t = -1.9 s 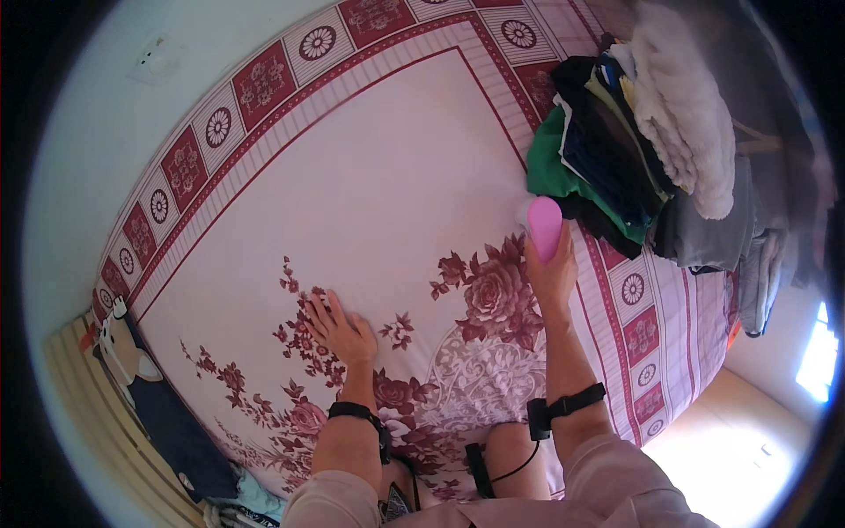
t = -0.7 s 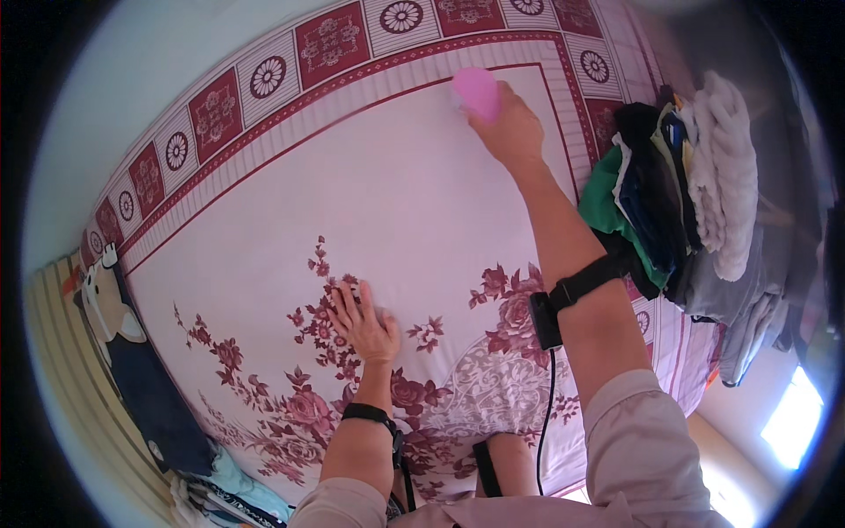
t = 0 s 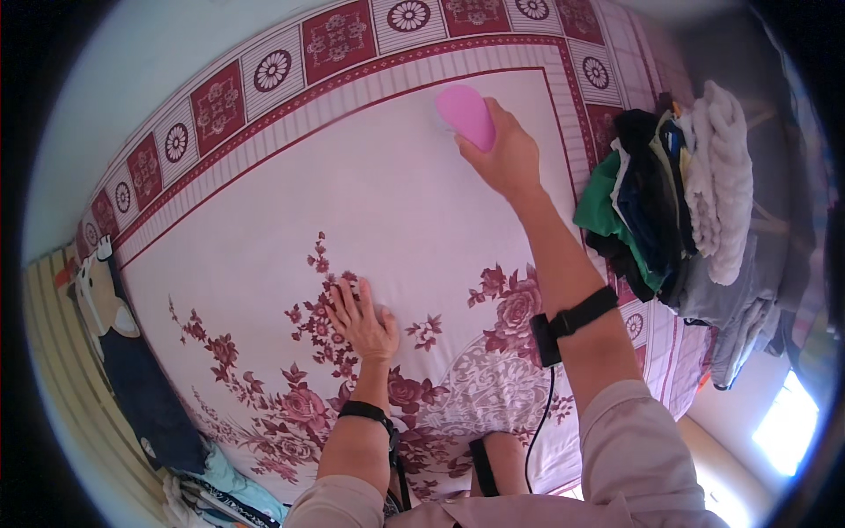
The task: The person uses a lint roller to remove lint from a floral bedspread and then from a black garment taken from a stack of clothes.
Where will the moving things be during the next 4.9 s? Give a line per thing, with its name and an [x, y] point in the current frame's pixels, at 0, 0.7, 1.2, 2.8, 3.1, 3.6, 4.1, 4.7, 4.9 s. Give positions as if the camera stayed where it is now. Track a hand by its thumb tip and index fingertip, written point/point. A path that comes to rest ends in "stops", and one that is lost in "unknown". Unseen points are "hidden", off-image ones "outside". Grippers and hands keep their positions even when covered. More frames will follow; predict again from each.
pink lint roller: [466, 115] [577, 271] [576, 289] [555, 264] [563, 278] [578, 254] [572, 275] [585, 290] [582, 241]
left hand: [383, 308]/[361, 278] [370, 306]/[346, 277] [362, 287]/[347, 260] [662, 342]/[666, 301] [459, 277]/[452, 245] [477, 289]/[464, 252] [480, 290]/[467, 254] stops
right hand: [465, 139]/[488, 102] [563, 288]/[594, 264] [564, 301]/[597, 283] [544, 288]/[563, 267] [552, 295]/[582, 275] [565, 271]/[596, 247] [565, 290]/[597, 265] [571, 295]/[604, 278] [568, 260]/[602, 240]

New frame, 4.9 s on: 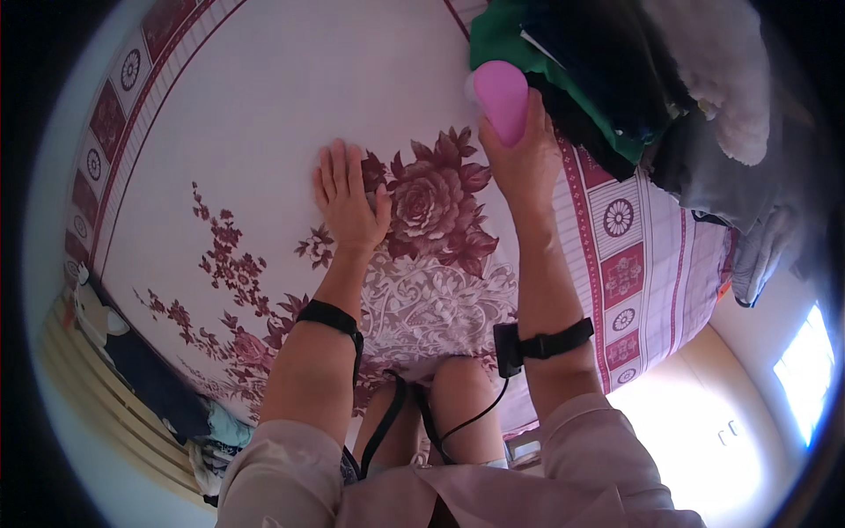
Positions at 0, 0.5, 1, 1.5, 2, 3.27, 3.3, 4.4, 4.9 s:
pink lint roller: [500, 98] [462, 229] [482, 245] [492, 236] [497, 228] [355, 232] [339, 242] [300, 258] [421, 281]
left hand: [378, 184]/[352, 146] [374, 183]/[351, 145] [372, 181]/[351, 144] [371, 178]/[353, 143] [373, 262]/[354, 231] [387, 312]/[374, 292] stops
right hand: [485, 128]/[533, 93] [456, 252]/[494, 208] [469, 263]/[506, 232] [483, 253]/[522, 231] [485, 247]/[526, 228] [374, 252]/[365, 227] [368, 257]/[355, 233] [336, 272]/[313, 248] [431, 299]/[438, 281]

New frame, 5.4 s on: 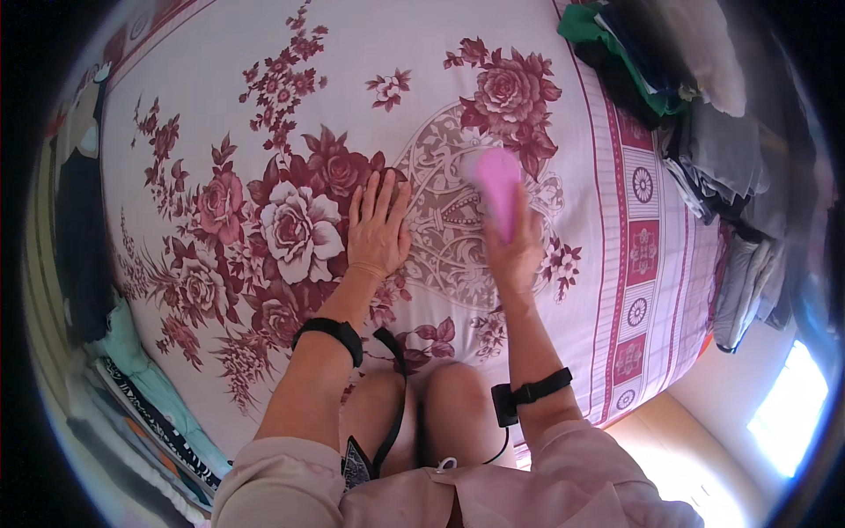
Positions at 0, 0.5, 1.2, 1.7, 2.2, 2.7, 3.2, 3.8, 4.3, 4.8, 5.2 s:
pink lint roller: [496, 185] [502, 189] [580, 185] [491, 190] [553, 162] [566, 184] [531, 233] [553, 224] [538, 206] [597, 265] [545, 308]
left hand: [402, 224]/[406, 182] [398, 223]/[404, 182] [396, 222]/[404, 181] [392, 221]/[400, 179] [391, 218]/[398, 177] [393, 219]/[401, 179] [390, 218]/[399, 178] [391, 217]/[399, 178] [435, 253]/[455, 218] [443, 261]/[463, 223] [450, 314]/[460, 263]
right hand: [486, 220]/[520, 186] [491, 223]/[524, 190] [555, 200]/[597, 192] [495, 220]/[514, 184] [522, 185]/[565, 165] [540, 202]/[584, 189] [521, 260]/[553, 241] [532, 245]/[573, 231] [517, 231]/[559, 211] [566, 277]/[611, 271] [529, 328]/[563, 313]

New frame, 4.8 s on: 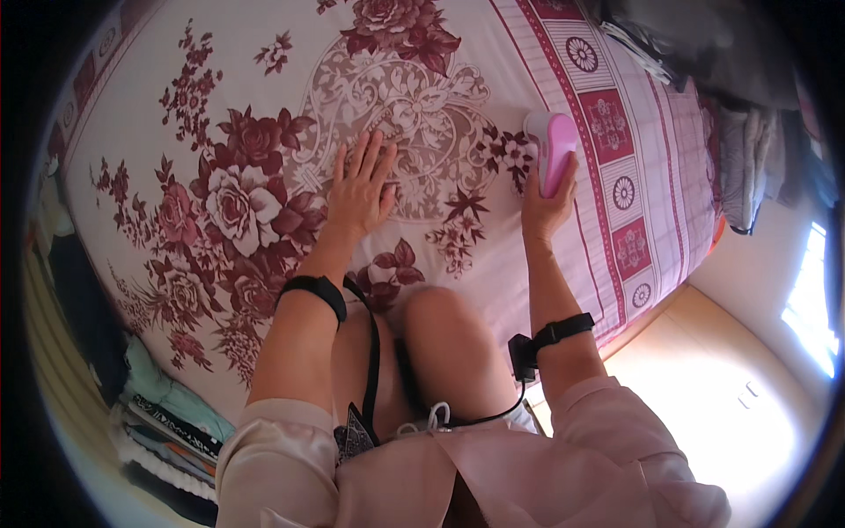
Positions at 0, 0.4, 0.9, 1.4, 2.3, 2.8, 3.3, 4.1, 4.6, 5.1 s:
pink lint roller: [554, 148] [513, 207] [424, 201] [357, 198] [289, 195] [291, 151] [251, 222] [228, 217] [228, 254] [262, 287]
left hand: [389, 189]/[392, 144] [414, 240]/[405, 185] [416, 268]/[399, 218] [389, 289]/[360, 249] unknown
right hand: [525, 168]/[571, 150] [502, 233]/[535, 209] [441, 230]/[449, 186] [382, 227]/[375, 180] [316, 216]/[295, 177] [314, 184]/[303, 140] [276, 233]/[256, 200] [254, 235]/[230, 200] [255, 260]/[226, 234] [282, 280]/[248, 259]

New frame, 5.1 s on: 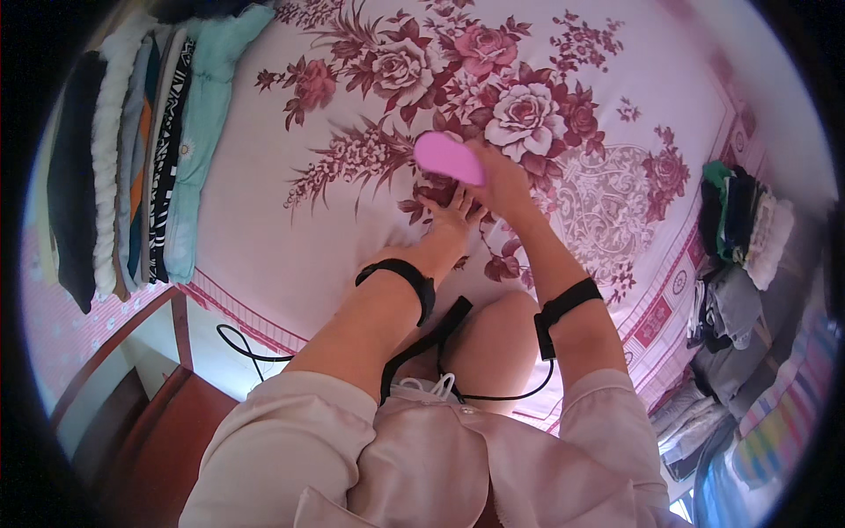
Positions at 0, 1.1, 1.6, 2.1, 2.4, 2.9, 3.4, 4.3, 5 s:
pink lint roller: [448, 157] [471, 102] [478, 80] [476, 68] [432, 93] [437, 78] [443, 63] [438, 21] [374, 83]
left hand: [449, 257]/[484, 209] [393, 194]/[410, 143] stops
right hand: [467, 176]/[475, 136] [482, 129]/[494, 96] [475, 108]/[498, 78] [473, 95]/[497, 65] [448, 115]/[458, 77] [448, 100]/[459, 70] [444, 89]/[467, 58] [437, 46]/[455, 17] [392, 102]/[398, 64]

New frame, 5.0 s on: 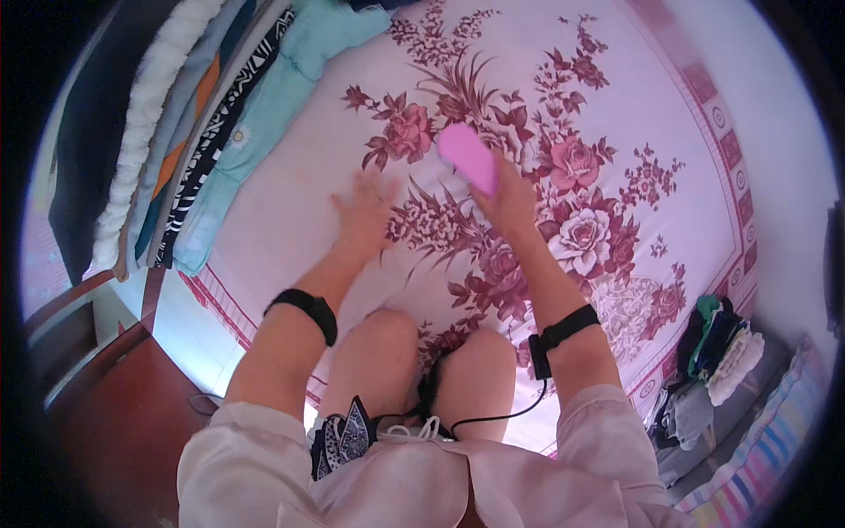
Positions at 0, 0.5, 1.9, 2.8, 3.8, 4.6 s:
pink lint roller: [466, 156] [428, 144] [428, 83] [370, 96] [362, 85] [329, 183]
left hand: [395, 248]/[406, 186] [378, 230]/[390, 165] [383, 221]/[394, 160] [383, 220]/[396, 165] [381, 218]/[392, 162] [356, 284]/[326, 229]
right hand: [476, 182]/[496, 147] [444, 170]/[458, 133] [416, 112]/[447, 81] [378, 119]/[394, 78] [370, 114]/[391, 78] [346, 211]/[351, 169]

